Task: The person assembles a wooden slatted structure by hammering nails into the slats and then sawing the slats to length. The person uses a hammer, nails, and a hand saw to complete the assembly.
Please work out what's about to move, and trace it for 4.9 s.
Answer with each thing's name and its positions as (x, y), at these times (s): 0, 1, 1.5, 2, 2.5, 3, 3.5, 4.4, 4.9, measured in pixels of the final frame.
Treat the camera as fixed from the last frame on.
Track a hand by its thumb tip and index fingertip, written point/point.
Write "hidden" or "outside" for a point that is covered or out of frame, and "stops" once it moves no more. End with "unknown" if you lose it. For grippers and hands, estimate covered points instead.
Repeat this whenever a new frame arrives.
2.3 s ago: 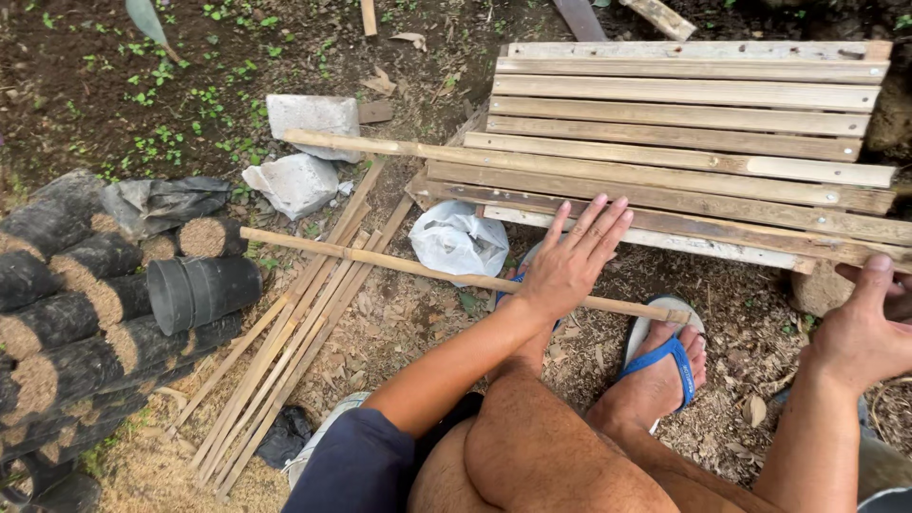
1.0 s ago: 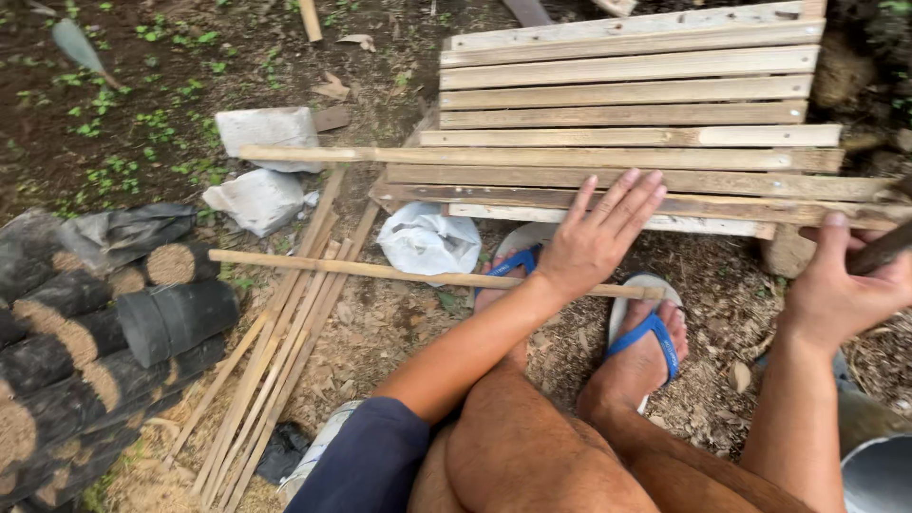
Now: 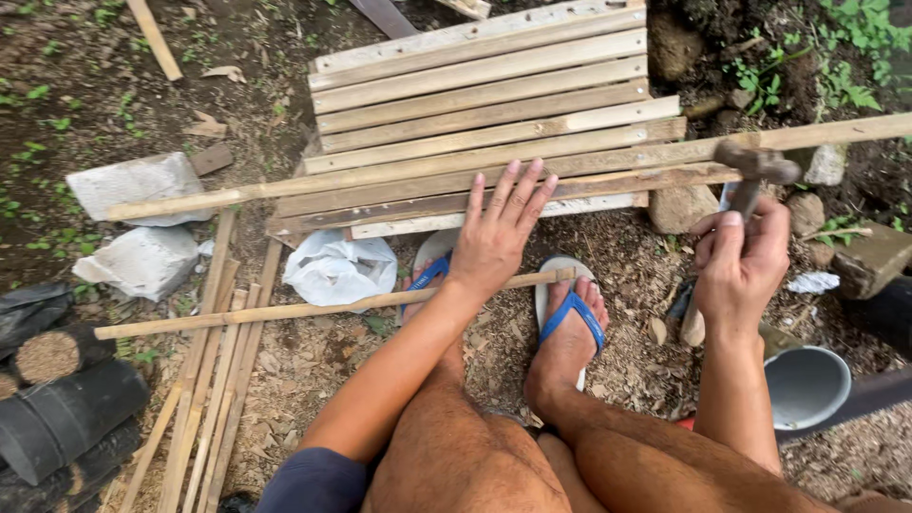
hammer: (747, 188) (736, 193) (692, 192) (754, 189) (783, 206) (717, 192) (682, 199) (687, 200) (649, 291)
left hand: (518, 221)/(555, 180) (515, 218)/(568, 182) (514, 214)/(568, 180) (512, 211)/(564, 174) (511, 212)/(565, 174) (510, 212)/(562, 175) (510, 212)/(562, 175) (510, 211)/(563, 175) (466, 189)/(454, 144)
right hand: (730, 216)/(731, 212) (721, 217)/(740, 179) (701, 231)/(711, 183) (737, 218)/(763, 178) (762, 239)/(794, 192) (699, 229)/(718, 188) (676, 215)/(702, 176) (674, 220)/(684, 188) (638, 283)/(649, 256)

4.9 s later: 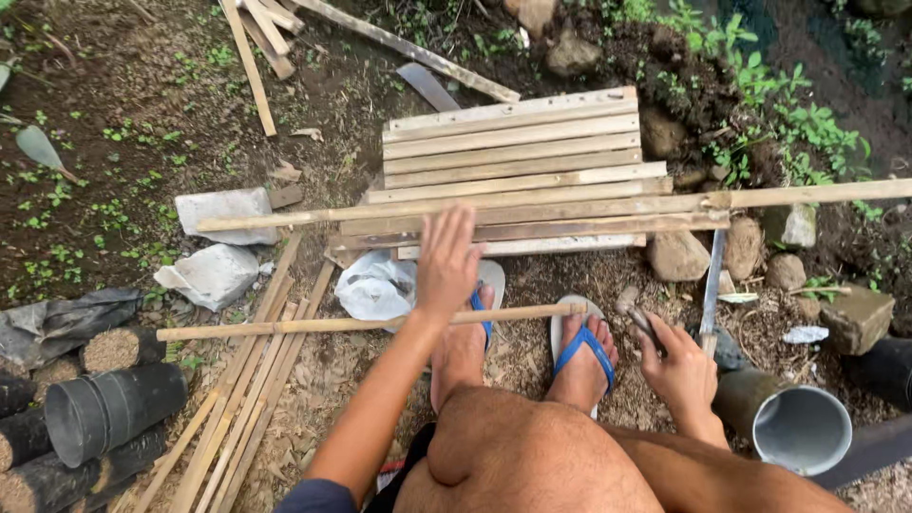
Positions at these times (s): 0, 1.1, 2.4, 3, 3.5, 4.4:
hammer: (644, 322) hidden (693, 318) stops
slatted wooden panel: (516, 177) (523, 181) (771, 180) (831, 163) (814, 160) (786, 185)
left hand: (487, 241)/(480, 204) (380, 182)/(363, 182) (622, 161)/(576, 155) (580, 218)/(561, 240) (569, 206)/(573, 204) (570, 188)/(569, 185)
right hand: (641, 334)/(649, 309) (632, 239)/(633, 249) (813, 275)/(781, 266) (649, 239)/(674, 214) (639, 244)/(661, 219) (725, 273)/(702, 261)

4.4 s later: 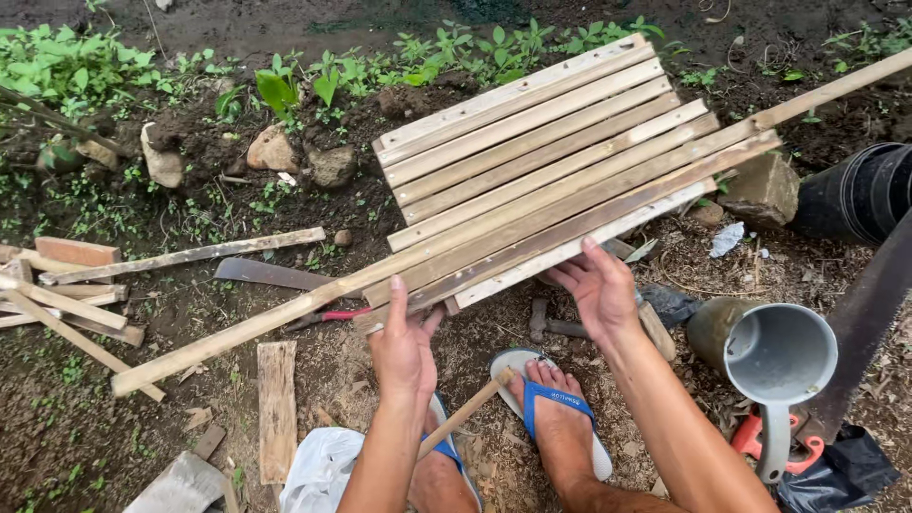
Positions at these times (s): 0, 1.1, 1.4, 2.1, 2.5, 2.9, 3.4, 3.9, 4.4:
slatted wooden panel: (544, 174) (615, 170) (593, 179) (592, 185) (602, 182) (597, 188) stops
left hand: (396, 285)/(405, 269) (470, 269)/(475, 257) (449, 267)/(457, 256) (459, 280)/(465, 269) (441, 288)/(450, 278) (437, 299)/(443, 299) (437, 299)/(439, 297) stops
right hand: (592, 243)/(575, 236) (655, 248)/(640, 230) (640, 257)/(624, 235) (633, 253)/(617, 242) (635, 262)/(634, 274) (543, 284)/(538, 268) (536, 281)/(534, 265) stops

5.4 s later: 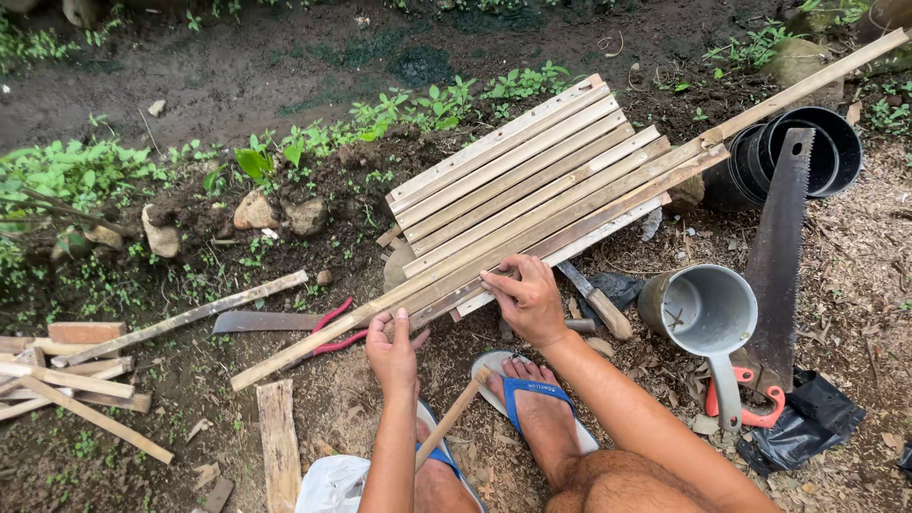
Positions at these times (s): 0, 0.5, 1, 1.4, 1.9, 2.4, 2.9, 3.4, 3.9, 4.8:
small metal nail: hidden hidden hidden hidden hidden (698, 315) hidden hidden hidden (503, 363)
left hand: (400, 313)/(400, 313) (468, 318)/(448, 281) (467, 319)/(452, 278) (469, 312)/(452, 273) (469, 321)/(452, 280) (461, 329)/(446, 290) (453, 336)/(438, 295) (452, 335)/(438, 293) (463, 326)/(442, 286) (493, 373)/(496, 359)
right hand: (486, 287)/(483, 274) (486, 283)/(484, 272) (699, 285)/(701, 287) (664, 288)/(677, 284) (684, 286)/(696, 296) (717, 314)/(709, 311) (687, 324)/(684, 314) (664, 326)/(668, 328) (696, 320)/(708, 311) (519, 362)/(513, 351)

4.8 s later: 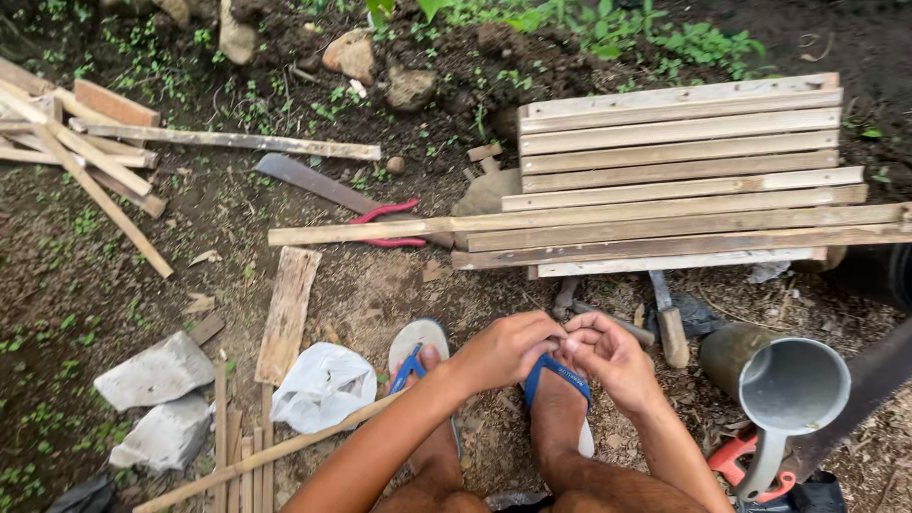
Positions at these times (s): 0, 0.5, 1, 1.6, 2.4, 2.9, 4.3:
hammer: (596, 312) (585, 314) (611, 314) (597, 227) (593, 228) (593, 231) (573, 265)
small metal nail: (559, 339) hidden hidden (512, 247) (536, 250) (527, 251) hidden
left hand: (550, 347)/(562, 336) (514, 238)/(520, 235) (529, 241)/(530, 223) (511, 251)/(513, 240) (534, 251)/(535, 243) stops
right hand: (571, 344)/(567, 329) (596, 331)/(606, 312) (608, 330)/(608, 323) (586, 239)/(594, 234) (583, 239)/(593, 230) (582, 241)/(590, 234) (590, 288)/(588, 262)

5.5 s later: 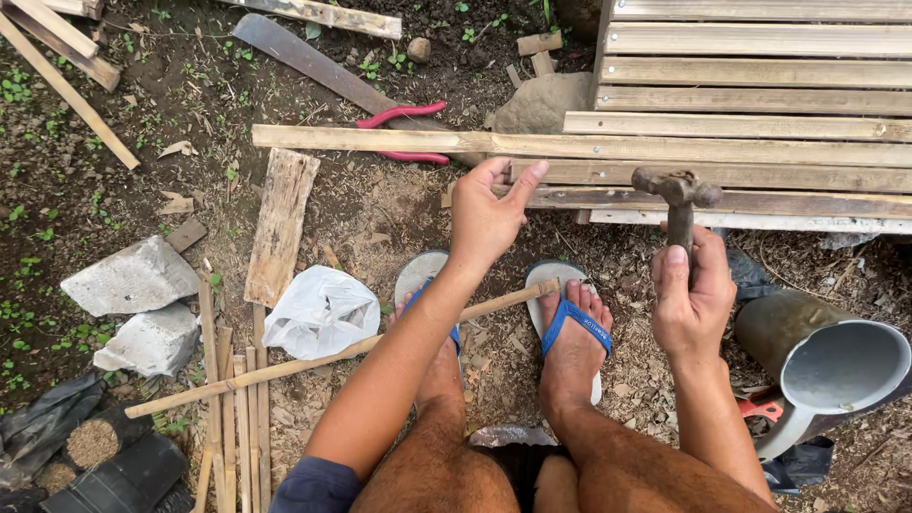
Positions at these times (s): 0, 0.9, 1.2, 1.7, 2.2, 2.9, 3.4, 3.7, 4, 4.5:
hammer: (680, 217) (674, 205) (663, 218) (663, 209) (660, 209) (660, 212) (662, 207) (664, 210) (664, 210) (664, 230)
left hand: (540, 167)/(537, 170) (534, 168)/(533, 163) (526, 170)/(528, 170) (527, 170)/(529, 175) (525, 170)/(527, 169) (523, 174)/(526, 170) (526, 170)/(530, 168) stops
right hand: (675, 246)/(671, 229) (663, 229)/(680, 200) (662, 240)/(686, 208) (658, 237)/(668, 205) (656, 236)/(673, 206) (655, 239)/(673, 209) (657, 238)/(671, 206) (658, 237)/(669, 205) (657, 236)/(668, 204) (660, 253)/(673, 222)

